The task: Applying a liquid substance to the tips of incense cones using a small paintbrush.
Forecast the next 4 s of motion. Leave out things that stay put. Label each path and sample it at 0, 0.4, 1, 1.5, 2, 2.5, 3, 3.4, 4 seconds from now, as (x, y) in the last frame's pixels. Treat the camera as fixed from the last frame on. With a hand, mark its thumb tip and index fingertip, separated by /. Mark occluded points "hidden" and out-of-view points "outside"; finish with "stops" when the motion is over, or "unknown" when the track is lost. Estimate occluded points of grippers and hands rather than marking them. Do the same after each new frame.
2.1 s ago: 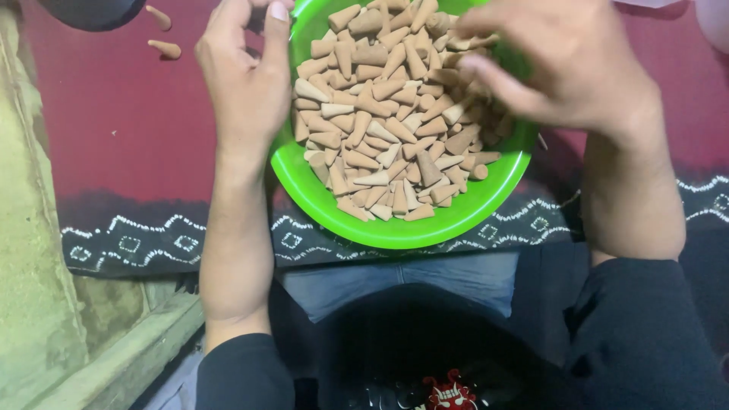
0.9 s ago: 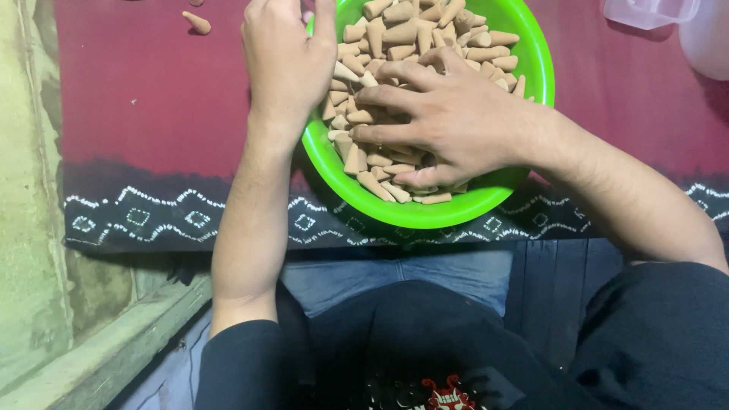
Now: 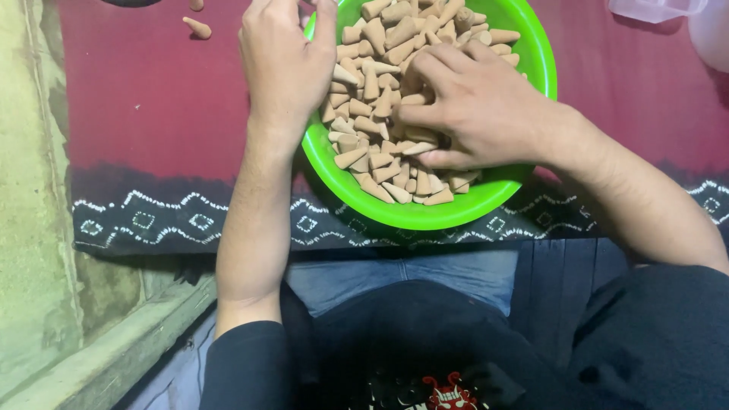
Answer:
tan incense cone: hidden hidden hidden (421, 116) (423, 90) (399, 54) (357, 35) stops
left hand: outside/(316, 12) outside/(319, 14) outside/(315, 18) outside (420, 106)/(418, 71) (400, 63)/(411, 31) outside/(367, 11) stops
right hand: (417, 167)/(410, 121) (449, 120)/(452, 88) (453, 114)/(452, 69) (427, 114)/(435, 104) (433, 71)/(437, 65) (469, 37)/(473, 19) (430, 94)/(424, 54) (421, 102)/(417, 75) (449, 114)/(456, 78)

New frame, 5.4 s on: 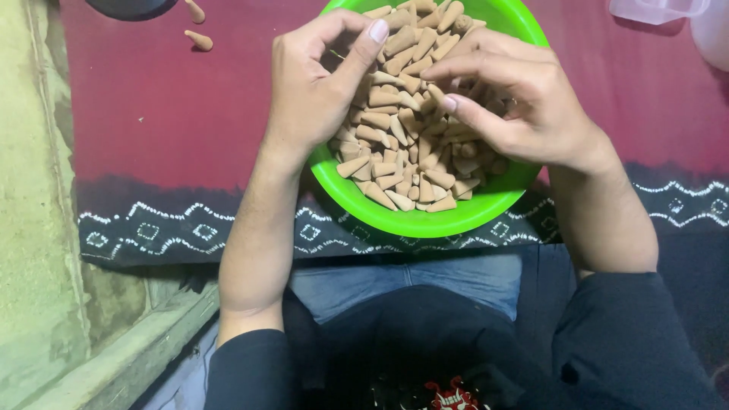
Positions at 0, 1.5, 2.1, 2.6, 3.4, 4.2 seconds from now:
tan incense cone: hidden hidden hidden (420, 54) hidden (454, 10)
left hand: (384, 28)/(386, 44) (385, 39)/(392, 20) (376, 30)/(375, 9) (374, 24)/(375, 10) (372, 20)/(360, 38) (409, 80)/(381, 91)
right hand: (439, 100)/(430, 75) (411, 90)/(417, 77) (402, 95)/(424, 87) (418, 69)/(431, 51) unknown

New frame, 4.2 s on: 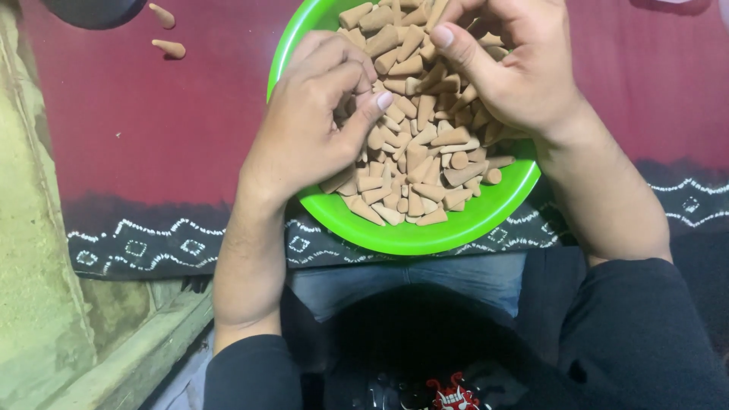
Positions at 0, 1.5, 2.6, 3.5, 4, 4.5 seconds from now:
green plastic bowl: (404, 118) (404, 118) (427, 121) (433, 121) stops
tan incense cone: hidden (294, 63) (331, 68) (336, 69) (330, 68) (321, 59)
left hand: (389, 95)/(360, 106) (251, 17)/(274, 50) (299, 26)/(301, 36) (304, 25)/(306, 46) (302, 26)/(303, 43) (297, 26)/(302, 40)
right hand: (432, 27)/(439, 34) (377, 173)/(334, 113) (445, 186)/(440, 156) (425, 116)/(416, 75) (370, 132)/(353, 74) (424, 170)/(407, 137)

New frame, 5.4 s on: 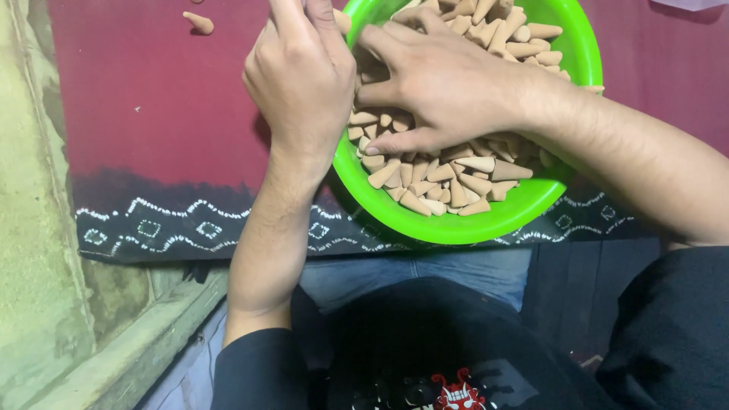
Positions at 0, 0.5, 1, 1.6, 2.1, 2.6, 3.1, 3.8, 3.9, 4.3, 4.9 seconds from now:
green plastic bowl: (466, 105) (463, 104) (466, 104) (465, 105) (465, 105) (465, 105) (449, 93) (436, 97) stops
tan incense cone: (341, 20) (344, 23) (365, 29) (391, 25) hidden hidden hidden hidden hidden hidden hidden
tan incense cone: hidden hidden hidden hidden (457, 74) (544, 48) (623, 24) (592, 35) (593, 34) (597, 33) (590, 43)
left hand: outside/(311, 11) outside/(315, 14) outside/(339, 15) (383, 1)/(367, 15) (442, 71)/(438, 70) (578, 197)/(602, 145) (516, 153)/(540, 111) (461, 128)/(448, 63) (491, 155)/(493, 92) (513, 189)/(526, 133) (478, 153)/(473, 133)
right hand: (372, 152)/(369, 105) (417, 176)/(408, 155) (476, 161)/(460, 139) (492, 126)/(490, 101) (465, 95)/(467, 52) unknown

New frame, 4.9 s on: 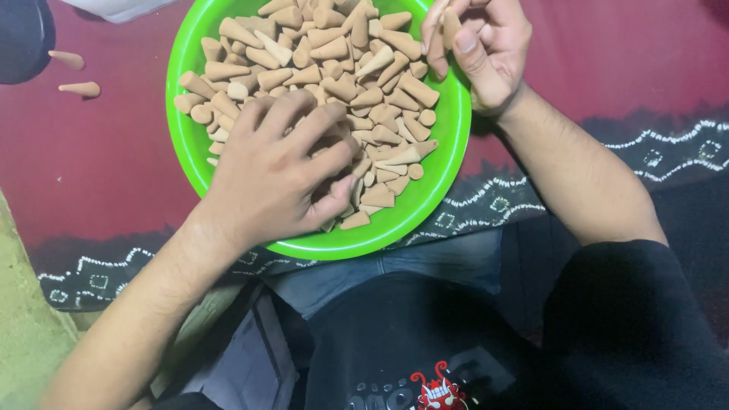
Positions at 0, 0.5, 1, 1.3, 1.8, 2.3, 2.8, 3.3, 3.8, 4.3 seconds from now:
tan incense cone: hidden hidden hidden hidden hidden hidden (311, 155) (304, 177) (282, 180) (303, 171)
left hand: (352, 170)/(344, 150) (289, 160)/(297, 135) (367, 199)/(362, 135) (351, 185)/(345, 153) (292, 170)/(297, 164) (245, 146)/(254, 141) (319, 178)/(303, 167) (306, 193)/(283, 185) (284, 189)/(264, 192) (313, 196)/(308, 180)
right hand: (459, 34)/(446, 24) (459, 31)/outside (458, 35)/outside (457, 36)/outside (452, 36)/(446, 0) (454, 34)/(444, 15) (461, 35)/(456, 60) stops

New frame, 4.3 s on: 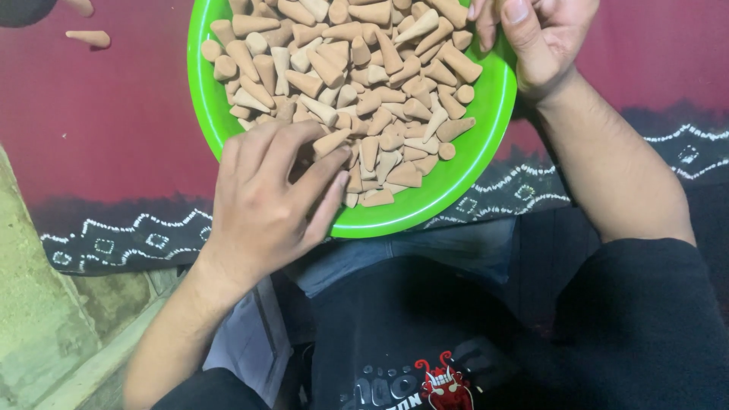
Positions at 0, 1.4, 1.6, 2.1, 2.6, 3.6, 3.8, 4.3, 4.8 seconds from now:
green plastic bowl: (351, 73) (351, 74) (352, 74) (353, 75) (354, 78) (331, 99) stops
wooden paintbrush: hidden hidden hidden hidden hidden (438, 11) (438, 11) outside outside
tan incense cone: (331, 142) (299, 115) hidden hidden hidden hidden hidden hidden hidden
left hand: (340, 170)/(337, 153) (325, 152)/(308, 132) (348, 145)/(334, 126) (394, 96)/(354, 62) (410, 57)/(354, 70) outside outside outside outside
right hand: outside/(496, 29) (503, 5)/(488, 21) (502, 6)/(487, 20) (504, 2)/(493, 30) (502, 6)/(491, 33) (473, 9)/(482, 10) (447, 50)/(446, 16) outside outside

